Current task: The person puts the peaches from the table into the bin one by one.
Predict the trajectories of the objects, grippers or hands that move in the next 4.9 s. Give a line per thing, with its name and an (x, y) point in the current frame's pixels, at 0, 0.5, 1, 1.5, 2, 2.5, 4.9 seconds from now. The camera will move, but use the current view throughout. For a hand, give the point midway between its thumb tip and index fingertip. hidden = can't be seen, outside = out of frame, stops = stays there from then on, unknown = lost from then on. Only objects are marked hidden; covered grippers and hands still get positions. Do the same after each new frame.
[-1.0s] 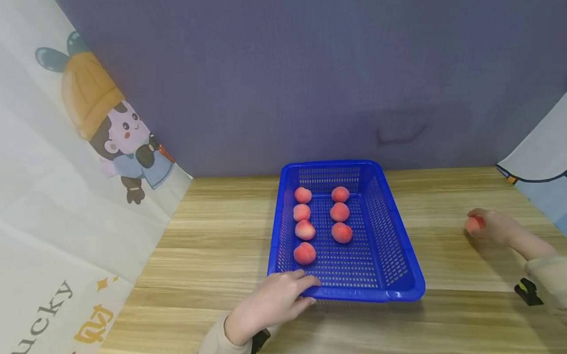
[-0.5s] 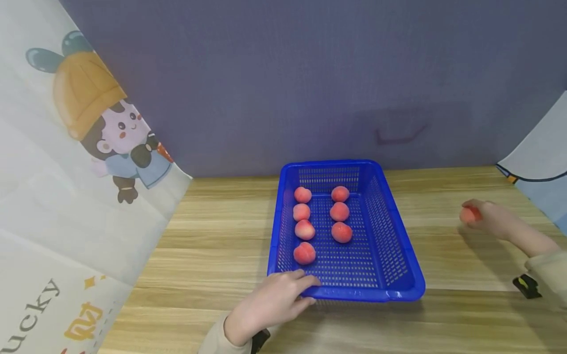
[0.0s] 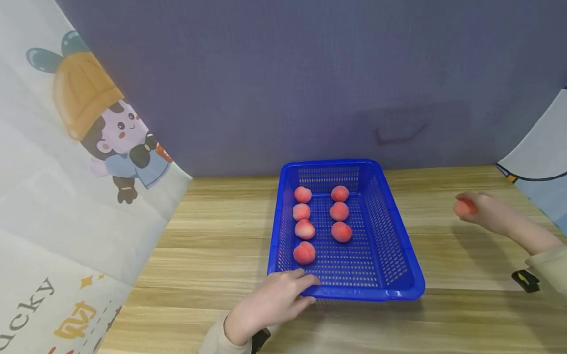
pink-red peach: (464, 207) (453, 201) (440, 193) (421, 186) (394, 185) (371, 189) (337, 249)
right hand: (466, 208) (452, 201) (440, 194) (423, 188) (395, 187) (373, 192) (334, 248)

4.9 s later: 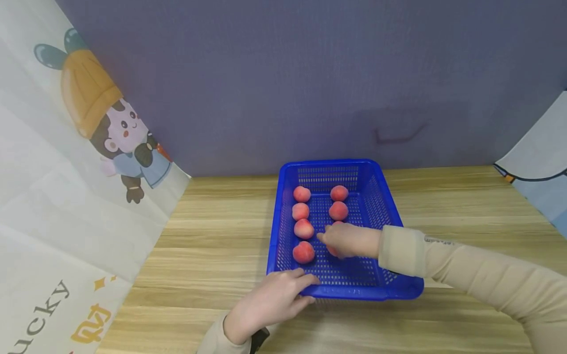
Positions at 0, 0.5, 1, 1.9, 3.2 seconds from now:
pink-red peach: (336, 248) hidden hidden hidden (346, 255)

